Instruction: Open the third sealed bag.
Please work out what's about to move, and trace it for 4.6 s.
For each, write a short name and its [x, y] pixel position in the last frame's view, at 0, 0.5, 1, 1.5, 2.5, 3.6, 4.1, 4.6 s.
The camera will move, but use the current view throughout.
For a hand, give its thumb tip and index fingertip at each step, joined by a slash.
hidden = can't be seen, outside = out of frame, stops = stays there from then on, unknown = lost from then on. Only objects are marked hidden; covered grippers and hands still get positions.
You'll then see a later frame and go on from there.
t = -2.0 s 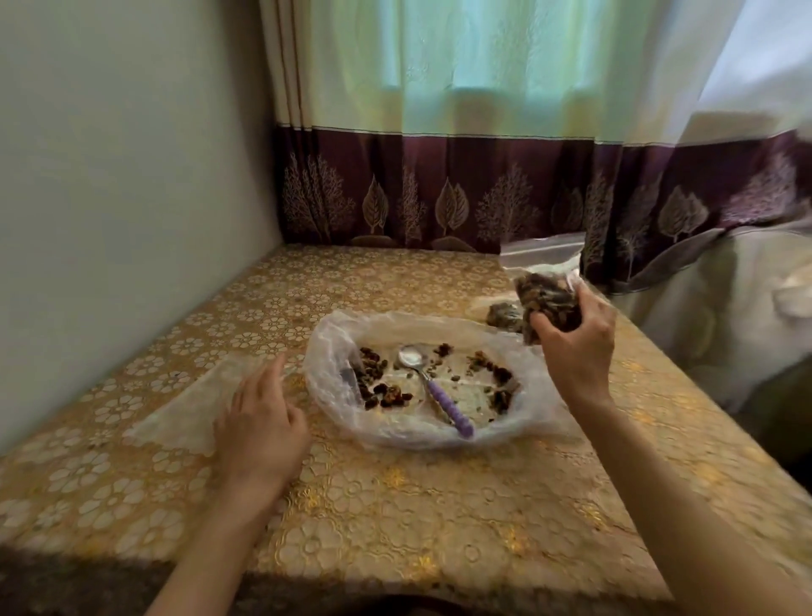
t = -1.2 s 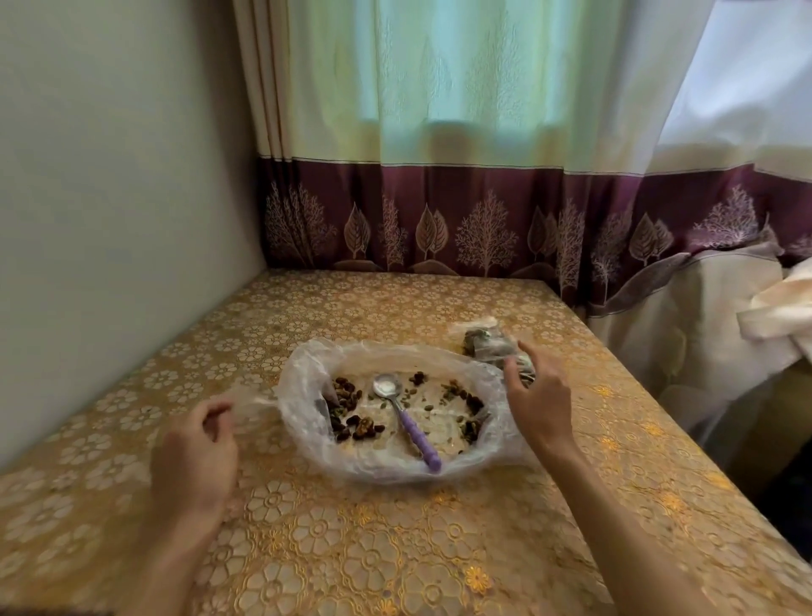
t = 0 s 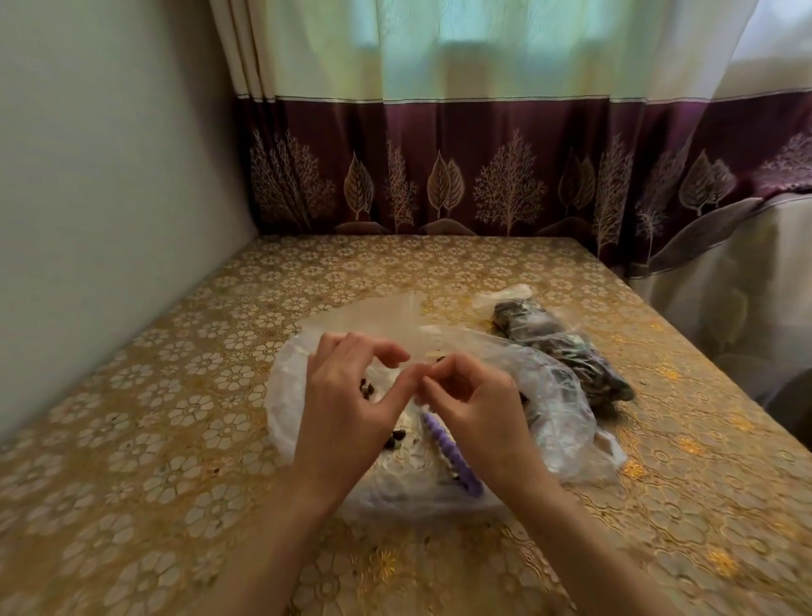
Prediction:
small clear zip bag: [368, 333] [356, 338] [350, 343] [356, 347] [415, 343] [372, 349] [361, 376] [357, 382]
left hand: [432, 365]/[413, 357] [421, 364]/[420, 361] [421, 366]/[404, 380] [419, 368]/[418, 383] [349, 331]/[358, 331] [277, 311]/[286, 314] [446, 437]/[416, 321] [427, 416]/[401, 339]
right hand: [407, 377]/[413, 382] [408, 374]/[404, 365] [411, 377]/[404, 366] [423, 371]/[414, 373] [488, 340]/[483, 339] [448, 378]/[445, 323] [417, 412]/[411, 353] [419, 400]/[413, 356]

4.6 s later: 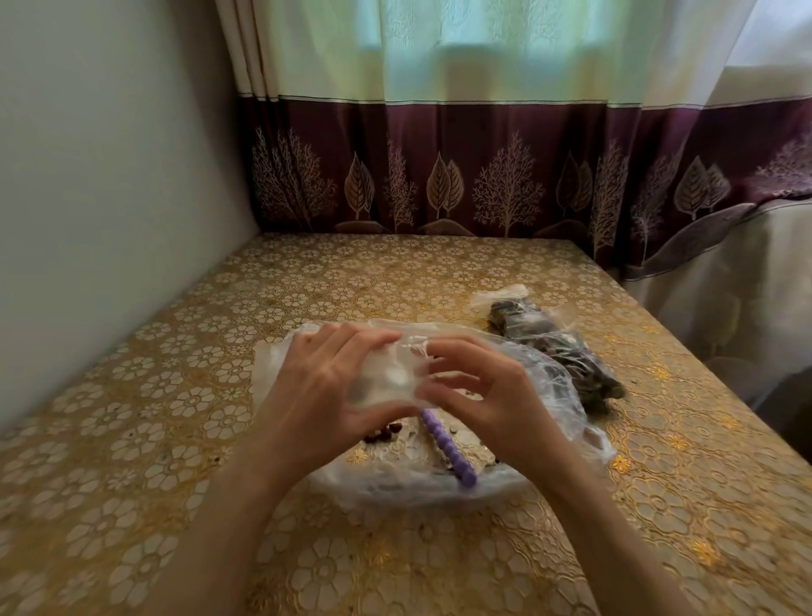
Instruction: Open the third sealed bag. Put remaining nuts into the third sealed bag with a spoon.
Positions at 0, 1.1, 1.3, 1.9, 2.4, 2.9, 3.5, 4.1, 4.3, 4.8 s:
small clear zip bag: [355, 371] [254, 357] [254, 358] [253, 361] [267, 368] stops
metal spoon with purple handle: [434, 427] [432, 365] [400, 375] [408, 374] [423, 333] [375, 350] [443, 372] [392, 393] [400, 394] [438, 364]
left hand: [422, 406]/[398, 333] [308, 350]/[270, 307] [311, 350]/[270, 309] [311, 358]/[269, 311] [323, 370]/[286, 324] [331, 366]/[290, 315] [318, 356]/[273, 311] [316, 351]/[270, 308] [314, 353]/[270, 307] [321, 360]/[277, 314]
right hand: [414, 390]/[409, 349] [450, 349]/[437, 363] [413, 357]/[396, 379] [437, 353]/[414, 371] [462, 323]/[442, 345] [415, 360]/[404, 339] [469, 337]/[452, 368] [415, 363]/[393, 399] [431, 367]/[411, 400] [482, 343]/[466, 357]

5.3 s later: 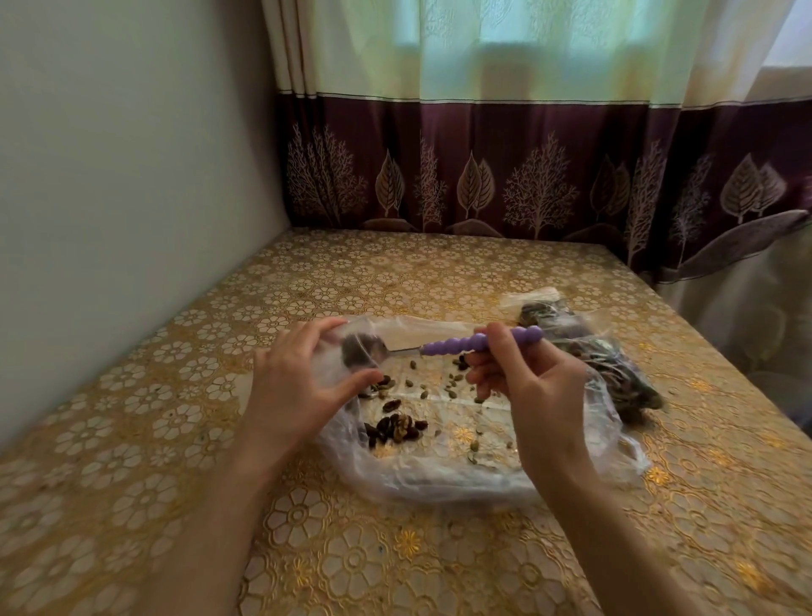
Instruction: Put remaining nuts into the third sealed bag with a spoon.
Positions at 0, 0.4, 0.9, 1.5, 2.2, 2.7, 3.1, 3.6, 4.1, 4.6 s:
small clear zip bag: [324, 366] [320, 366] [312, 359] [308, 357] [320, 367] [331, 371] [318, 368] [312, 365] stops
metal spoon with purple handle: [443, 347] [427, 346] [502, 375] [432, 395] [497, 348] [425, 349] [473, 332] [475, 360] [431, 371] [431, 375]
left hand: [385, 376]/[349, 317] [386, 368]/[347, 309] [367, 359]/[331, 304] [361, 351]/[324, 304] [374, 376]/[342, 316] [386, 379]/[356, 317] [361, 353]/[329, 306] [347, 340]/[308, 301] stops
right hand: [490, 324]/[471, 340] [474, 341]/[455, 330] [539, 320]/[516, 351] [462, 355]/[448, 388] [550, 322]/[522, 341] [470, 337]/[449, 335] [529, 317]/[504, 330] [495, 328]/[485, 349] [457, 348]/[439, 370] [464, 352]/[436, 380]

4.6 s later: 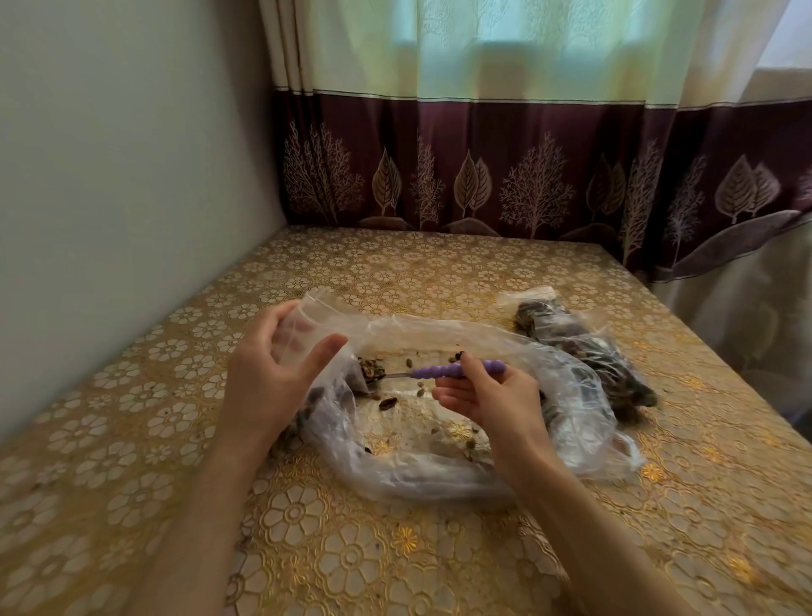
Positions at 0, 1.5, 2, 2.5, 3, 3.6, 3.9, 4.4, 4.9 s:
metal spoon with purple handle: [429, 372] [426, 333] [461, 356] [413, 372] [412, 373] [466, 325] [422, 336] [458, 325] [474, 370]
left hand: [347, 338]/[308, 298] [368, 352]/[332, 302] [331, 328]/[299, 293] [334, 326]/[299, 291] [334, 328]/[299, 293] [363, 350]/[328, 308] [368, 354]/[335, 307] [354, 339]/[323, 303] [341, 331]/[309, 296]
right hand: [461, 350]/[434, 377] [476, 329]/[454, 324] [484, 338]/[466, 351] [436, 356]/[407, 373] [439, 355]/[413, 378] [515, 312]/[488, 328] [466, 327]/[443, 333] [512, 314]/[485, 327] [505, 334]/[488, 358]

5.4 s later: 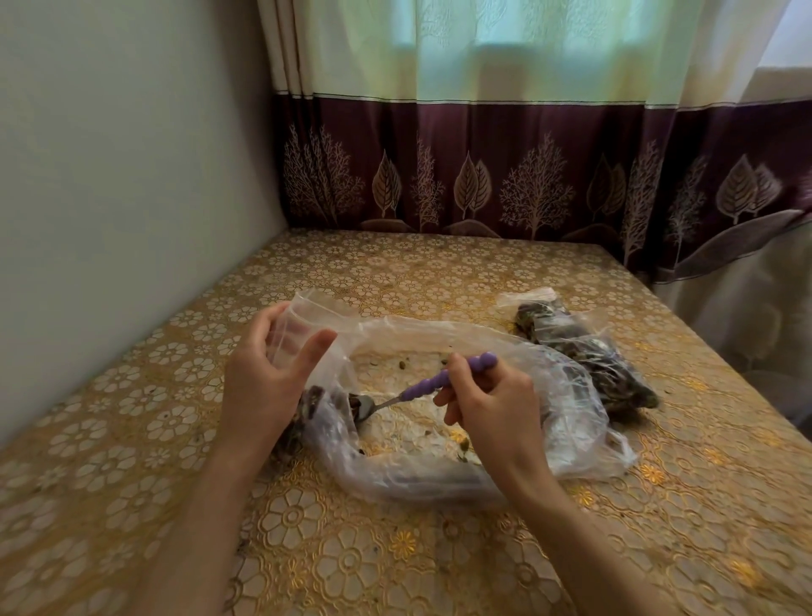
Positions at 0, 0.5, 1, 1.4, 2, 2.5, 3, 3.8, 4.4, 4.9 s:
small clear zip bag: [307, 368] [306, 370] [310, 369] [323, 376] [324, 376] [305, 372] [306, 373] [308, 374] [320, 376] [332, 381]
metal spoon with purple handle: [420, 389] [411, 392] [448, 377] [476, 335] [422, 346] [490, 370] [511, 402] [453, 405] [505, 342] [434, 354]
left hand: [333, 331]/[302, 298] [330, 327]/[308, 304] [345, 339]/[316, 303] [376, 365]/[348, 321] [377, 364]/[350, 318] [334, 334]/[311, 305] [332, 331]/[308, 301] [339, 332]/[313, 299] [373, 365]/[341, 315] [391, 380]/[362, 320]
right hand: [450, 351]/[431, 389] [440, 365]/[420, 399] [489, 355]/[471, 372] [525, 312]/[496, 335] [461, 337]/[446, 333] [531, 332]/[512, 350] [538, 343]/[523, 369] [494, 366]/[480, 385] [562, 313]/[533, 336] [474, 333]/[459, 337]

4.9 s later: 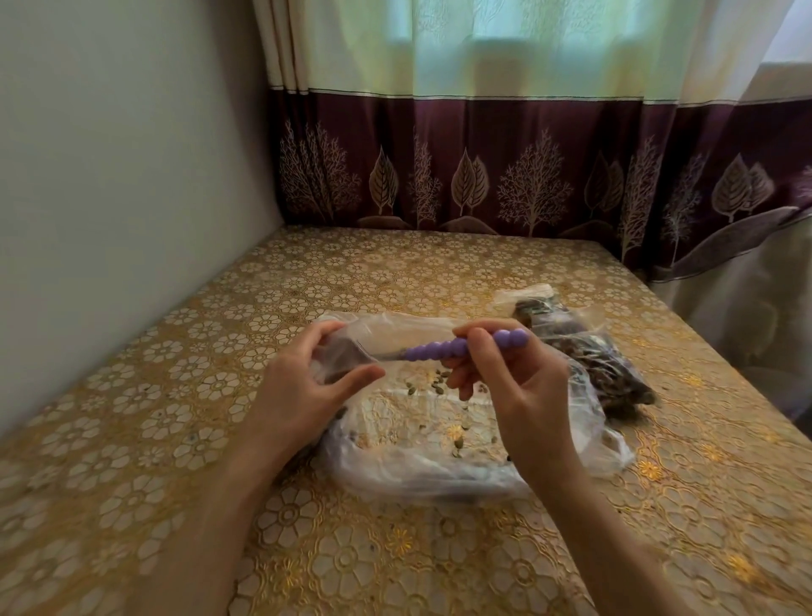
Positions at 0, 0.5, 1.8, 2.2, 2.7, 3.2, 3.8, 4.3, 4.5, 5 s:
small clear zip bag: [327, 378] [301, 370] [293, 361] [293, 359] [307, 374] [324, 374] [324, 371] stops
metal spoon with purple handle: [430, 351] [489, 327] [398, 390] [421, 392] [469, 353] [446, 339] [472, 326] [514, 346] [540, 342] [525, 355]
left hand: [387, 376]/[358, 317] [332, 330]/[300, 294] [318, 316]/[281, 288] [313, 315]/[277, 288] [352, 342]/[319, 303] [373, 357]/[340, 310] [367, 354]/[335, 304] [372, 351]/[341, 306] stops
right hand: [471, 329]/[456, 333] [555, 307]/[515, 319] [423, 363]/[401, 395] [454, 374]/[438, 389] [514, 334]/[495, 350] [494, 315]/[471, 333] [531, 308]/[502, 323] [561, 299]/[535, 327] [572, 281]/[552, 307] [515, 283]/[516, 316]

